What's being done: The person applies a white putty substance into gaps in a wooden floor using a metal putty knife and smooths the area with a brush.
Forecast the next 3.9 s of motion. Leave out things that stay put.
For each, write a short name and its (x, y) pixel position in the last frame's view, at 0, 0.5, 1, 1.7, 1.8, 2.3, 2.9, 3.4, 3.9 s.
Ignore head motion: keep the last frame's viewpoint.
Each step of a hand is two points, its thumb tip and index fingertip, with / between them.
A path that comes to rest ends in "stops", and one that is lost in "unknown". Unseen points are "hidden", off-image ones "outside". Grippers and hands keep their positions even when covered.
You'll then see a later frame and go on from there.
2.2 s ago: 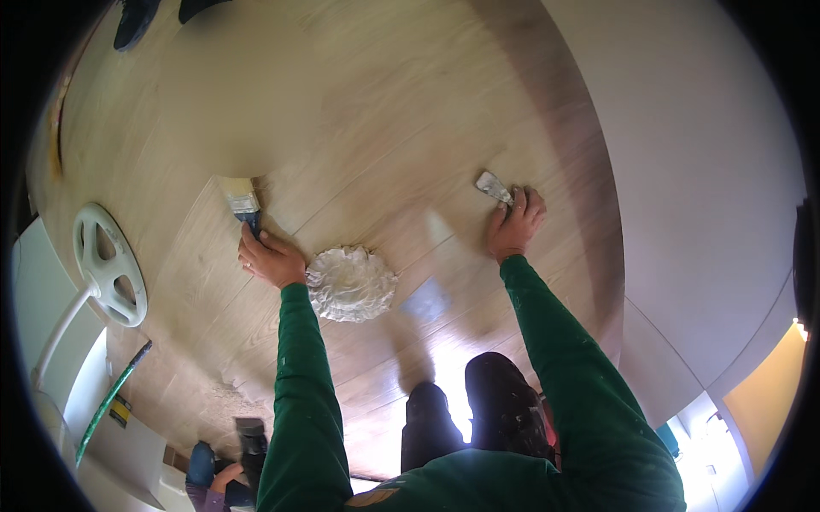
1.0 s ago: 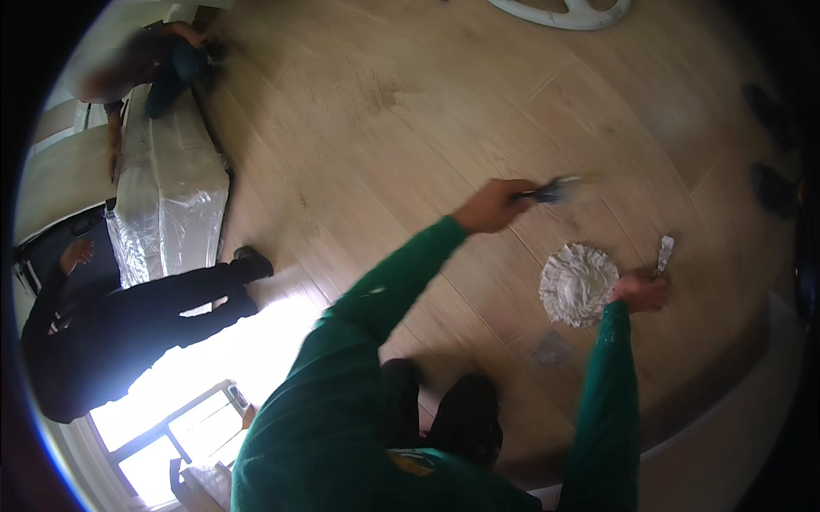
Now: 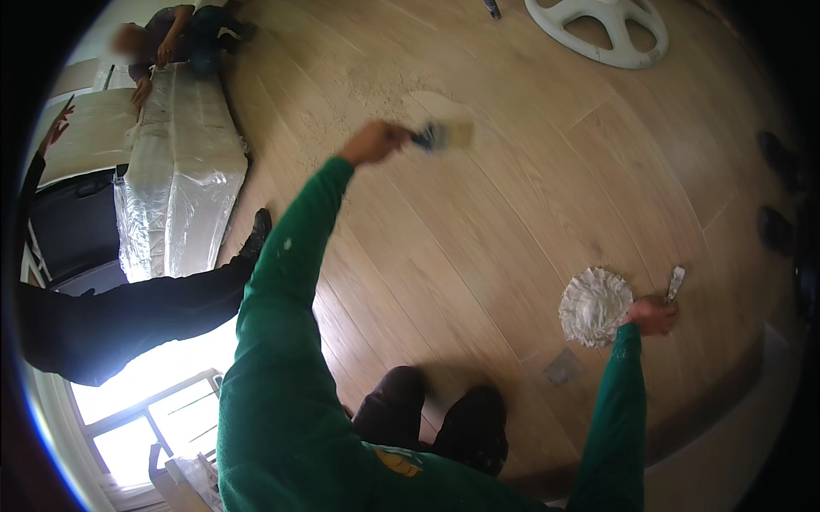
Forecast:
paintbrush with blue and yellow handle: (432, 136) (389, 148) (388, 126) (440, 308) (432, 311) stops
metal putty knife: (674, 285) (675, 282) (678, 281) (562, 270) (540, 268) (425, 259) hidden hidden hidden
round white rag: (596, 307) (596, 307) (596, 307) (596, 307) (587, 296) (421, 289) (388, 261) (397, 264) (530, 327)
left hand: (398, 138)/(404, 135) (368, 150)/(374, 146) (370, 138)/(378, 132) (418, 306)/(412, 292) (404, 326)/(396, 315) (399, 379)/(386, 363) (399, 377)/(393, 363) stops
right hand: (664, 296)/(672, 303) (667, 295)/(674, 301) (669, 293)/(677, 300) (644, 286)/(658, 283) (597, 288)/(618, 280) (437, 272)/(432, 250) (402, 259)/(405, 237) (405, 255)/(412, 245) (551, 307)/(567, 290)

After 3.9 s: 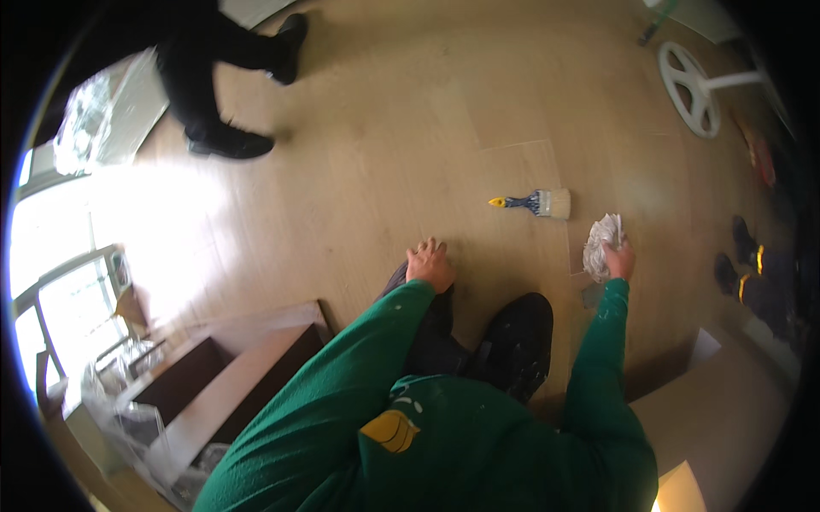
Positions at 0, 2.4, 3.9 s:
paintbrush with blue and yellow handle: (536, 202) (369, 201) (507, 305)
left hand: (451, 265)/(442, 247) (373, 221)/(372, 222) (415, 291)/(414, 283)
right hand: (608, 239)/(620, 233) (500, 297)/(505, 286) (503, 333)/(506, 315)

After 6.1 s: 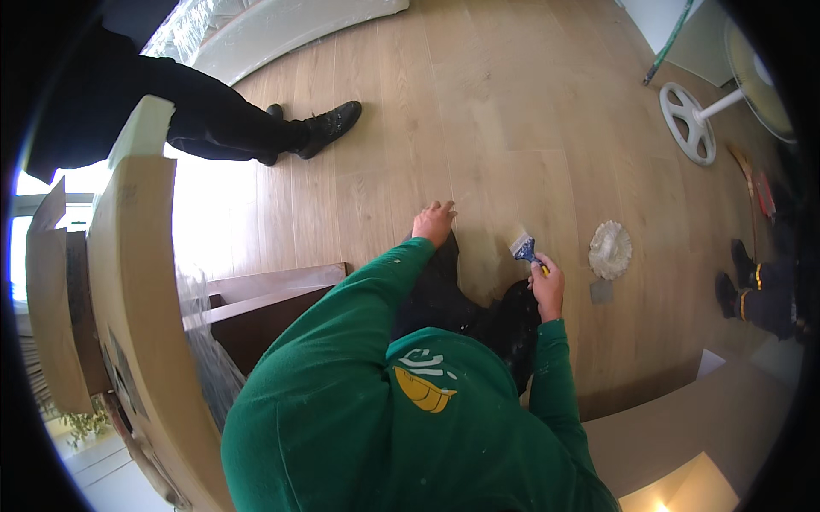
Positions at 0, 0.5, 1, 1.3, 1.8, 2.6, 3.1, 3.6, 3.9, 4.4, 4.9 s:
paintbrush with blue and yellow handle: (525, 251) (377, 148) (448, 52) (382, 131) (403, 126) (497, 87) (513, 92) (523, 94) (488, 116) (501, 140) (585, 246)
metal putty knife: hidden hidden (477, 212) (469, 215) (467, 214) (475, 216) (476, 218) (474, 218) (463, 214) (463, 213) (456, 205)
left hand: (455, 217)/(451, 207) (451, 239)/(457, 226) (461, 223)/(466, 211) (453, 223)/(458, 212) (452, 224)/(457, 213) (458, 224)/(465, 213) (457, 224)/(464, 213) (457, 225)/(463, 215) (448, 221)/(452, 212) (449, 222)/(453, 212) (445, 216)/(448, 207)
right hand: (534, 262)/(535, 253) (391, 160)/(390, 154) (453, 54)/(454, 51) (400, 117)/(399, 113) (422, 114)/(422, 112) (504, 83)/(502, 85) (518, 90)/(515, 90) (529, 91)/(525, 91) (509, 109)/(505, 108) (518, 137)/(516, 137) (579, 265)/(581, 262)

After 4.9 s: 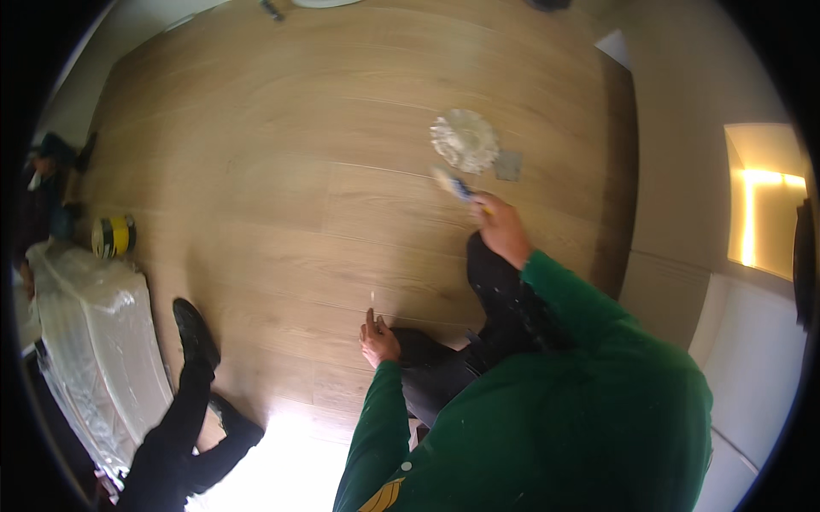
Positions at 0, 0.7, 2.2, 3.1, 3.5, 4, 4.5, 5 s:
paintbrush with blue and yellow handle: (459, 188) (410, 211) (491, 267) (490, 268) (490, 268) (489, 272) stops
metal putty knife: (372, 303) (385, 312) (408, 321) (401, 326) (402, 325) (404, 330) (390, 336) (400, 337)
left hand: (381, 319)/(371, 311) (390, 329)/(377, 318) (423, 333)/(407, 330) (423, 335)/(407, 334) (423, 334)/(407, 335) (424, 335)/(408, 335) (414, 339)/(397, 339) (422, 344)/(408, 346)
right hand: (478, 206)/(475, 200) (438, 206)/(434, 202) (491, 276)/(492, 264) (492, 277)/(493, 265) (491, 276)/(492, 264) (493, 279)/(494, 266) (489, 283)/(489, 272) (493, 284)/(493, 273)

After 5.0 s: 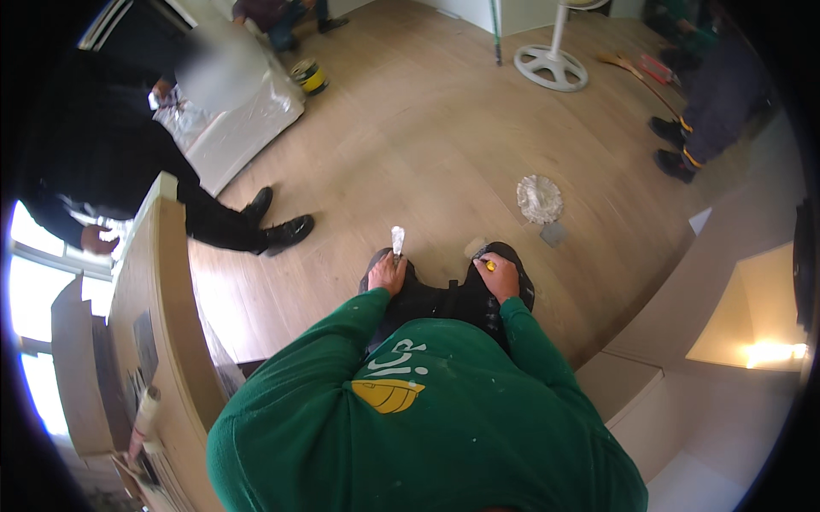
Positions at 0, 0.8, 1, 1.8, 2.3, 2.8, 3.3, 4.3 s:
paintbrush with blue and yellow handle: (480, 256) (448, 223) (409, 178) (298, 182) (280, 175) (284, 150) (262, 169) (317, 107)
metal putty knife: (397, 243) (351, 231) (350, 206) (358, 203) (362, 201) stops
left hand: (404, 258)/(394, 259) (362, 231)/(360, 240) (355, 212)/(350, 214) (367, 207)/(358, 203) (364, 203)/(355, 199) (366, 203)/(357, 198) (370, 215)/(362, 212) (362, 205)/(353, 201)
right hand: (477, 261)/(483, 259) (461, 229)/(461, 222) (422, 180)/(422, 176) (308, 175)/(307, 175) (287, 171)/(287, 170) (287, 149)/(287, 148) (270, 162)/(270, 162) (324, 107)/(324, 105)

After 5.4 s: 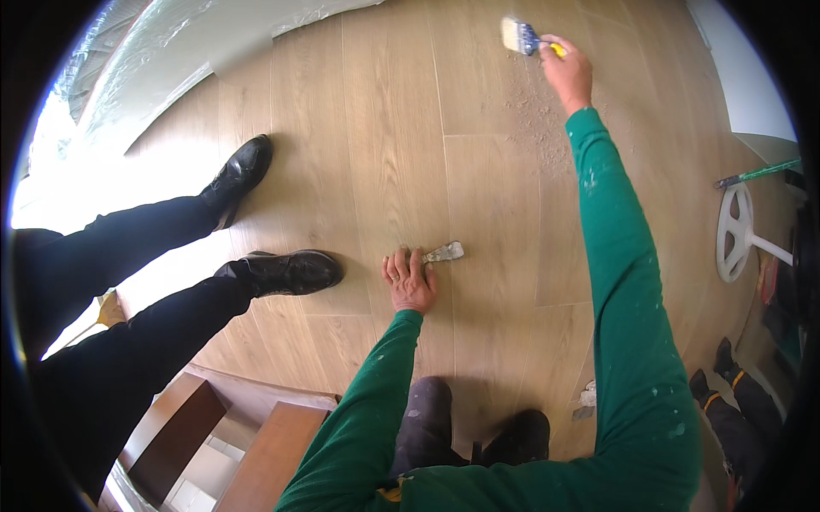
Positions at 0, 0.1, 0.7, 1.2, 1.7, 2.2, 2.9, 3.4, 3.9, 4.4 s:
paintbrush with blue and yellow handle: (527, 38) (455, 73) (442, 156) (454, 163) (488, 193) (519, 208) (517, 416) (524, 468) (512, 462) (467, 413)
metal putty knife: (442, 253) (433, 255) (427, 254) (424, 252) (423, 247) (426, 245) (423, 276) (475, 418) (509, 444) (463, 410)
left hand: (428, 267)/(418, 248) (422, 269)/(411, 251) (418, 268)/(407, 250) (415, 267)/(404, 250) (414, 262)/(402, 248) (418, 260)/(406, 247) (424, 298)/(414, 288) (478, 430)/(468, 416) (509, 454)/(496, 446) (474, 424)/(470, 410)
right hand: (533, 50)/(534, 45) (481, 90)/(482, 80) (477, 152)/(474, 135) (490, 146)/(486, 135) (527, 175)/(520, 163) (560, 193)/(554, 184) (506, 443)/(509, 437) (507, 478)/(512, 469) (491, 484)/(494, 484) (497, 470)/(503, 464)

